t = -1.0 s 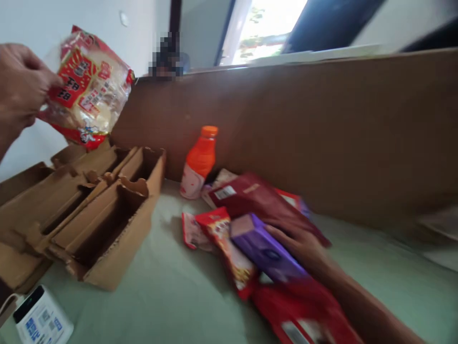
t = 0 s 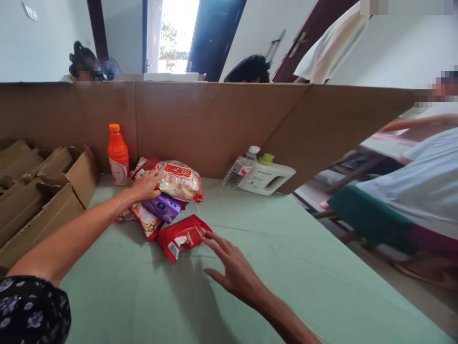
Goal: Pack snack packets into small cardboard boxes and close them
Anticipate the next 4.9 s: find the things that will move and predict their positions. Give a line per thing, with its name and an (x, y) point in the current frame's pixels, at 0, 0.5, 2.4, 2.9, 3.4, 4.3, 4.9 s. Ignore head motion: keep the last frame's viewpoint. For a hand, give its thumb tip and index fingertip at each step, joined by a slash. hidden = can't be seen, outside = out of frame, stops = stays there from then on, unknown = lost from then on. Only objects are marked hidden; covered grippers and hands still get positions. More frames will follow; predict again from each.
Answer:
clear and red rice cracker bag: (177, 181) (183, 187) (183, 187) (183, 187) (223, 193) (249, 250) (249, 250)
small cardboard box with tape: (39, 227) (39, 227) (156, 256) (163, 263) (169, 271) (129, 287) hidden
left hand: (159, 194)/(167, 177) (153, 223)/(154, 200) (131, 285)/(126, 281) unknown
right hand: (207, 265)/(197, 239) (200, 244)/(196, 236) (191, 294)/(182, 273) (210, 193)/(207, 200) (247, 193)/(235, 187) (181, 339)/(177, 288) (190, 242)/(185, 242)

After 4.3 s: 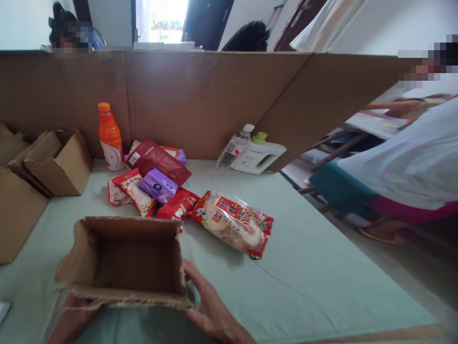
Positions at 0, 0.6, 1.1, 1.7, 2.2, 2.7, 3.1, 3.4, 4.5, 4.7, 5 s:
clear and red rice cracker bag: (233, 223) (233, 223) (233, 223) (233, 223) (233, 223) (238, 220) (279, 246) (255, 264) (166, 329) (164, 331) (169, 329)
small cardboard box with tape: (127, 262) hidden hidden (155, 242) (157, 227) (160, 230) stops
right hand: (176, 299)/(172, 259) (183, 219)/(178, 220) unknown

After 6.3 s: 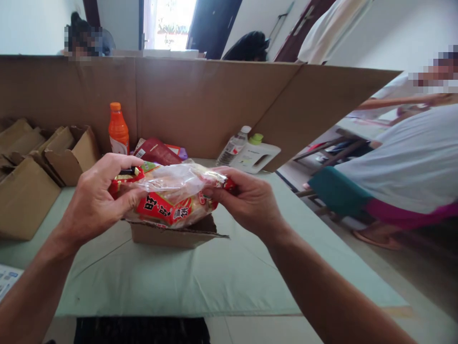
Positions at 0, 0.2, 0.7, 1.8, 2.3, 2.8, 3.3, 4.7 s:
clear and red rice cracker bag: (174, 194) (192, 198) (189, 206) (170, 217) (168, 217) (168, 212) (168, 212) hidden
small cardboard box with tape: (174, 232) (174, 232) (174, 232) (174, 232) (174, 232) (168, 219) (171, 213) (261, 249)
left hand: (143, 188)/(146, 169) (160, 187)/(166, 170) (156, 200)/(161, 188) (148, 219)/(156, 226) (147, 209)/(159, 208) (146, 238)/(145, 221) (140, 221)/(139, 208) (199, 255)/(207, 234)
right hand: (204, 187)/(200, 180) (220, 190)/(215, 184) (214, 199)/(208, 199) (195, 218)/(190, 223) (195, 218)/(187, 224) (204, 218)/(192, 215) (209, 225)/(200, 209) (267, 290)/(276, 254)

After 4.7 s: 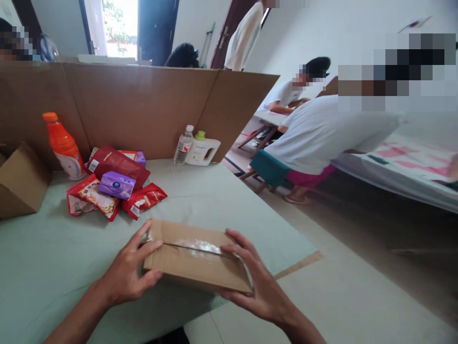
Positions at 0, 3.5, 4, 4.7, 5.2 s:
small cardboard box with tape: (197, 256) (235, 171) stops
small brown cardboard box: (20, 182) (114, 259) (97, 270) outside outside
maroon and white snack pouch: (117, 165) (117, 165) (115, 171) (77, 158) (5, 192)
left hand: (155, 272)/(161, 246) (78, 298)/(57, 284) unknown
right hand: (220, 287)/(221, 248) (147, 221)/(142, 215) (133, 170)/(138, 174) (67, 99)/(75, 101) (122, 174)/(121, 162)

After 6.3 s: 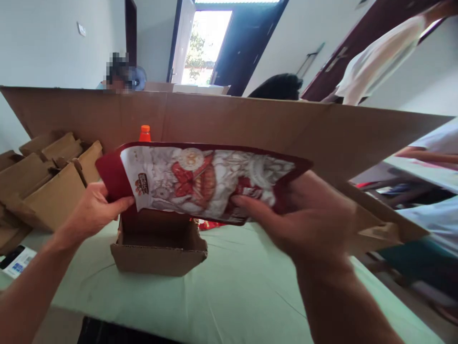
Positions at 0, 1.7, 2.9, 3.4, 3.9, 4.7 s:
maroon and white snack pouch: (200, 182) (160, 238) (145, 237) (139, 250) (138, 240) (157, 236)
left hand: (138, 203)/(132, 205) (140, 243)/(128, 255) (129, 220)/(139, 223) (128, 234)/(136, 240) (110, 259)/(108, 231) (133, 251)/(131, 230)
right hand: (230, 194)/(253, 195) (192, 240)/(190, 246) (159, 233)/(151, 228) (149, 257)/(143, 263) (153, 242)/(142, 240) (189, 252)/(183, 231)

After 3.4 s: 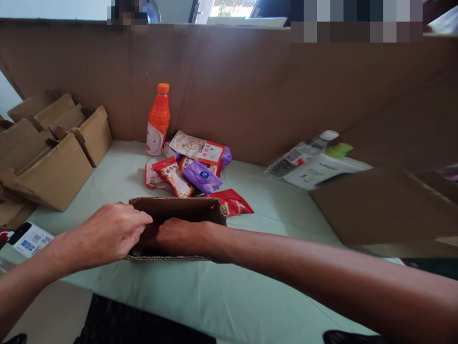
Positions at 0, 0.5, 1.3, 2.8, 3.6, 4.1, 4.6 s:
small brown cardboard box: (177, 227) (177, 227) (173, 230) (197, 258) outside outside (406, 227)
maroon and white snack pouch: (149, 239) (150, 234) (173, 229) hidden hidden hidden hidden
left hand: (139, 227)/(148, 233) (117, 255)/(113, 222) (144, 245)/(142, 221) unknown
right hand: (161, 247)/(153, 251) (169, 236)/(154, 231) (213, 250)/(205, 223) (217, 308)/(222, 250) outside outside (266, 253)/(266, 238)

